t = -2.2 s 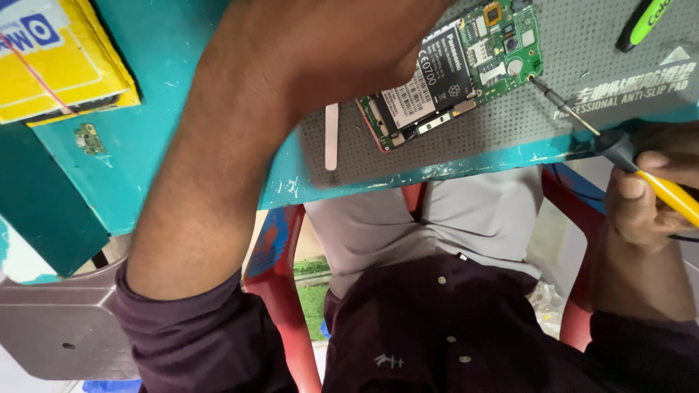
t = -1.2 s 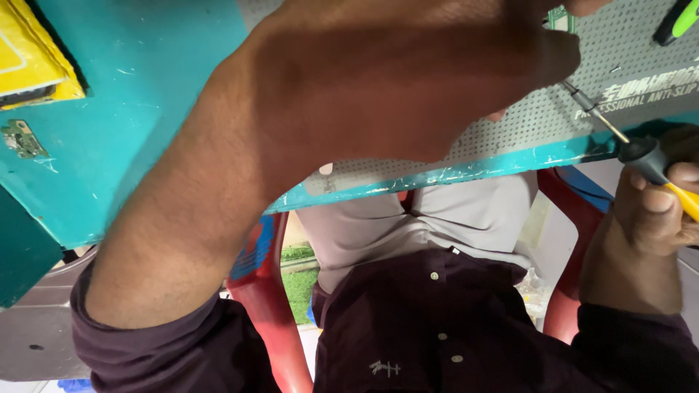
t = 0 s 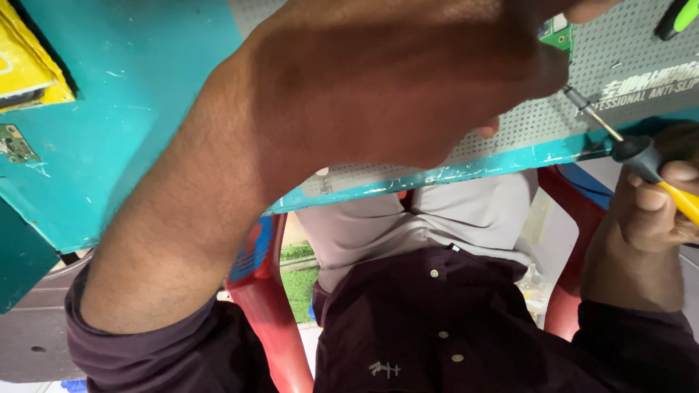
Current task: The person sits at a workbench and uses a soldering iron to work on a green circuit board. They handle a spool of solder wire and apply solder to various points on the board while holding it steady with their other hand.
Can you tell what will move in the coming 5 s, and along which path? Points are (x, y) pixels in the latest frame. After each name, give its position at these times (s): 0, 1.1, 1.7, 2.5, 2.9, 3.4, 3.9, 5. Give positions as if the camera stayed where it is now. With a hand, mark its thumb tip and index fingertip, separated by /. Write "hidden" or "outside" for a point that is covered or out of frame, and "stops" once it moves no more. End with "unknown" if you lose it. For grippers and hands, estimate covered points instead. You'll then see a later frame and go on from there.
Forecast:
left hand: (475, 98)/(508, 82) (506, 30)/(513, 38) (497, 26)/(512, 39) (489, 24)/(494, 43) (483, 20)/(472, 52) (485, 24)/(480, 51) (478, 23)/(478, 50) (490, 27)/(489, 47)
right hand: (653, 191)/(662, 172) (640, 193)/(652, 177) (634, 195)/(654, 176) (635, 193)/(657, 170) (636, 193)/(657, 170) (636, 195)/(655, 172) (632, 197)/(652, 175) (636, 197)/(651, 184)

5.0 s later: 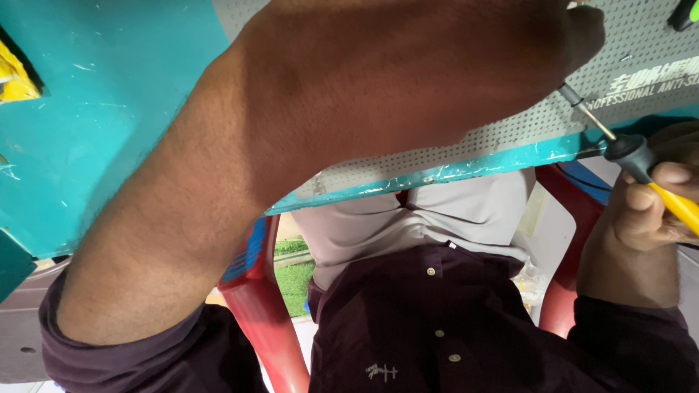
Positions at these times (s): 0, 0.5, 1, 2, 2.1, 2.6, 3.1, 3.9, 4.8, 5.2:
left hand: (494, 17)/(493, 38) (491, 12)/(483, 40) (488, 17)/(488, 43) (486, 12)/(467, 50) (489, 14)/(470, 48) (484, 20)/(477, 48) (480, 17)/(476, 46) (465, 4)/(467, 48) (456, 4)/(464, 47) (454, 11)/(476, 46)
right hand: (636, 193)/(651, 179) (635, 191)/(650, 173) (635, 193)/(653, 173) (638, 191)/(647, 174) (640, 189)/(652, 170) (644, 188)/(660, 167) (639, 188)/(645, 177) (641, 189)/(650, 173) (645, 187)/(652, 175) (647, 177)/(639, 182)

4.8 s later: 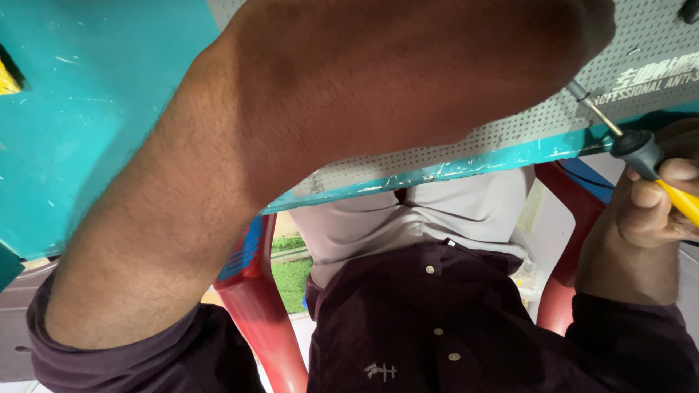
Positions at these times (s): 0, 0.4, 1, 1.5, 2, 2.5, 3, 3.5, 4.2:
left hand: outside/(467, 39) (457, 1)/(479, 38) (453, 0)/(472, 38) outside/(473, 36) outside/(483, 21) outside/(488, 26) outside/(514, 6) outside/(513, 8) (456, 7)/(530, 17)
right hand: (646, 184)/(654, 172) (649, 174)/(640, 179) (647, 183)/(652, 175) (646, 186)/(648, 178) (645, 183)/(644, 184) (653, 182)/(649, 183) (652, 191)/(655, 178) (658, 185)/(652, 178) (663, 181)/(665, 167)

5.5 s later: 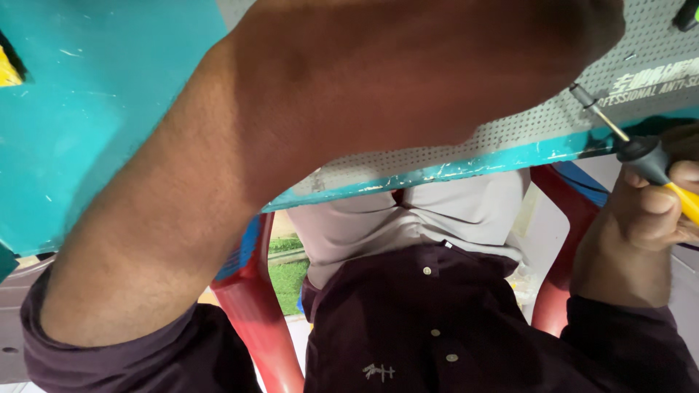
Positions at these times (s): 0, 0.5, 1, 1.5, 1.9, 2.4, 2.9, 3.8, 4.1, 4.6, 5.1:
yellow and black soldering iron: (645, 158) (638, 160) (637, 160) (634, 161) (635, 162) (631, 159) (630, 159) (627, 159) (614, 152) (583, 137) (598, 138)
left hand: (468, 15)/(517, 30) (508, 65)/(552, 58) (507, 54)/(566, 47) (546, 50)/(548, 42) (559, 39)/(532, 55) (535, 38)/(508, 48) (519, 36)/(502, 62) (574, 30)/(612, 1) (576, 40)/(580, 24) (501, 55)/(534, 45) (484, 46)/(510, 37)
right hand: (660, 187)/(647, 178) (652, 193)/(640, 184) (649, 194)/(640, 184) (652, 198)/(645, 181) (647, 200)/(640, 185) (648, 197)/(646, 181) (644, 198)/(638, 179) (642, 195)/(640, 178) (629, 178)/(633, 160) (592, 155)/(616, 143) (602, 151)/(631, 140)

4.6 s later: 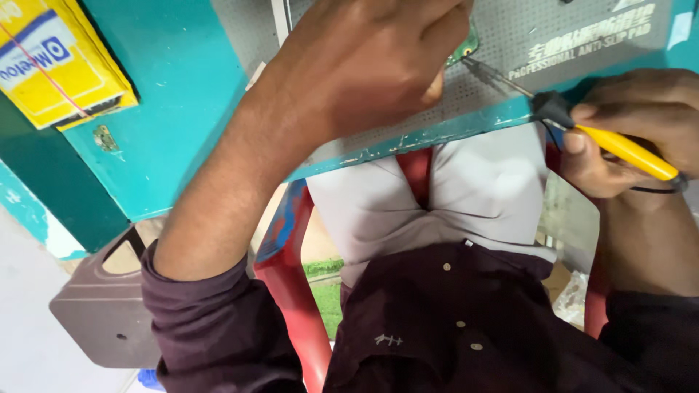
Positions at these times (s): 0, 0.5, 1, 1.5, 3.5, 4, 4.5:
yellow and black soldering iron: (555, 110) (549, 104) (547, 104) (544, 104) (653, 123) (647, 127) (634, 127)
left hand: (414, 44)/(430, 33) (407, 42)/(423, 33) (421, 46)/(430, 37) (433, 43)/(439, 42) unknown
right hand: (566, 125)/(587, 111) (556, 116)/(579, 101) (555, 116)/(577, 102) (557, 123)/(580, 105) (675, 154)/(685, 129) (668, 161)/(682, 135) (653, 168)/(668, 136)

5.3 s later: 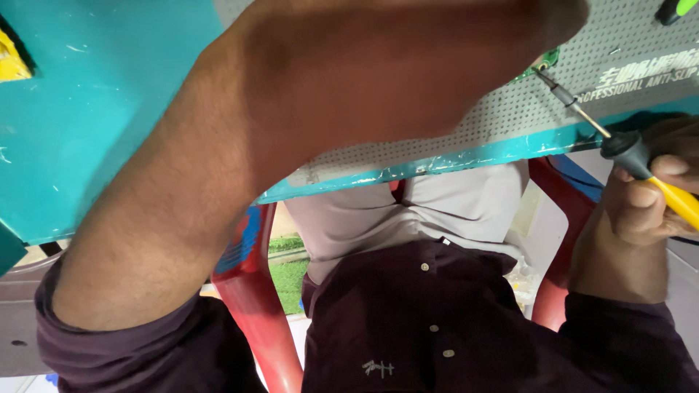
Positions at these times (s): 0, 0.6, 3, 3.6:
left hand: (455, 17)/(531, 12) (480, 23)/(504, 28) unknown
right hand: (644, 191)/(650, 168) (642, 187)/(641, 171) (655, 194)/(660, 173) (653, 198)/(662, 178)

